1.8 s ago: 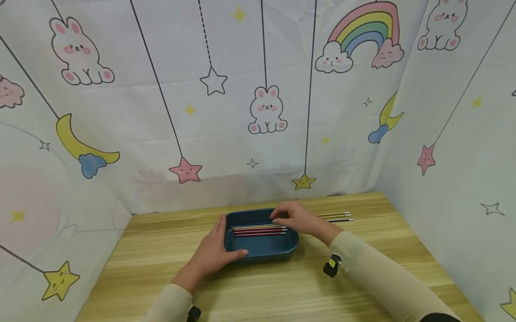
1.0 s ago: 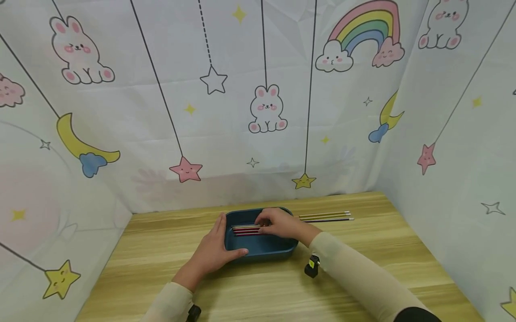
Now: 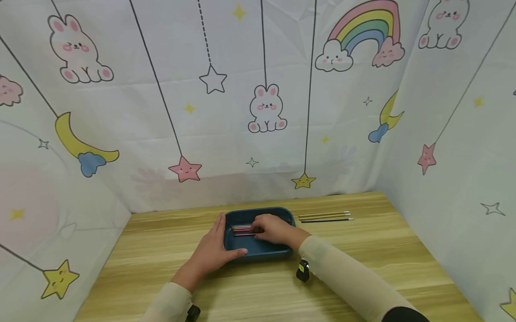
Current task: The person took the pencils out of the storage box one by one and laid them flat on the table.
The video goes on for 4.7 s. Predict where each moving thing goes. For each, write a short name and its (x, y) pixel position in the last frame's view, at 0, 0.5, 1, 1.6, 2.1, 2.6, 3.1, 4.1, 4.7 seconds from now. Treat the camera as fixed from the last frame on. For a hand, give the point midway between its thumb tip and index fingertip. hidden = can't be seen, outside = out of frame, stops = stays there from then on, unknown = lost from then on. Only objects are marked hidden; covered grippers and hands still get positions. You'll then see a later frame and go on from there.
red striped pencil: (257, 234) (259, 235) (259, 236) (258, 235) (258, 232) (265, 228) (286, 221) (321, 219) (329, 218)
right hand: (248, 234) (247, 235) (247, 234) (247, 234) (247, 231) (257, 225) (274, 221) (307, 218) (318, 216)

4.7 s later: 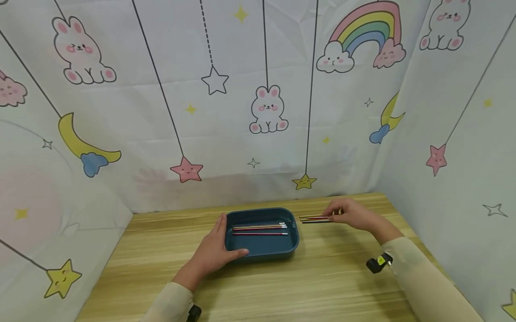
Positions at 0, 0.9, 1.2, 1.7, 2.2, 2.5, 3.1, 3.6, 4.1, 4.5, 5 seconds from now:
right hand: (319, 217) (319, 224) (319, 224) (316, 223) (315, 222) (315, 222) (313, 220) (294, 216) (271, 220) (260, 224) (253, 227)

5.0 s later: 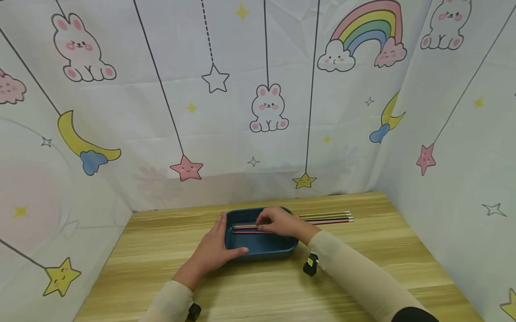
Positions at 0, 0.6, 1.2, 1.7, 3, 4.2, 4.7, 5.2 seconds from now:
red striped pencil: (259, 233) (259, 233) (259, 233) (259, 235) (258, 231) (273, 224) (293, 220) (309, 220)
right hand: (253, 226) (248, 229) (249, 232) (248, 234) (247, 230) (267, 224) (282, 220) (300, 221)

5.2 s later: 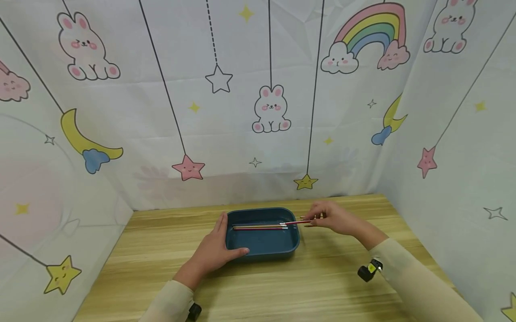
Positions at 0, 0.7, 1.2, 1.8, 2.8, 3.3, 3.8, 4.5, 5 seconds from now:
red striped pencil: (310, 221) (332, 221) (337, 221) (340, 226) (337, 227) (336, 227) stops
right hand: (301, 222) (317, 220) (323, 219) (324, 224) (319, 225) (318, 226) (318, 226) (319, 225) (317, 222)

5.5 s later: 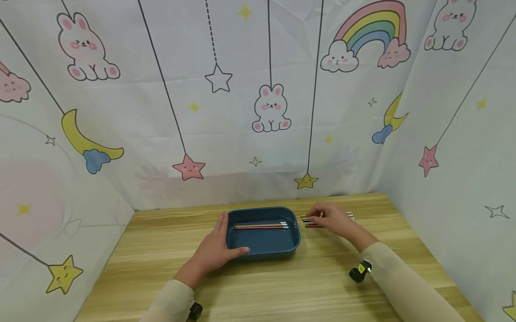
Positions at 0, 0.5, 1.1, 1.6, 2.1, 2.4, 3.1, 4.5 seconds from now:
right hand: (303, 217) (279, 218) (258, 224) (252, 226) (251, 227) (251, 228) (250, 233) (249, 233)

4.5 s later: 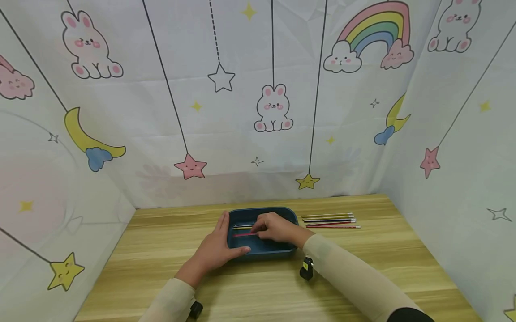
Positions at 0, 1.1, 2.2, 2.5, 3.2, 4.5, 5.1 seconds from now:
red striped pencil: (260, 233) (264, 225) (299, 223) (313, 224) (333, 225) (336, 231) (334, 230)
right hand: (250, 232) (257, 225) (294, 223) (303, 223) (321, 224) (325, 228) (322, 228)

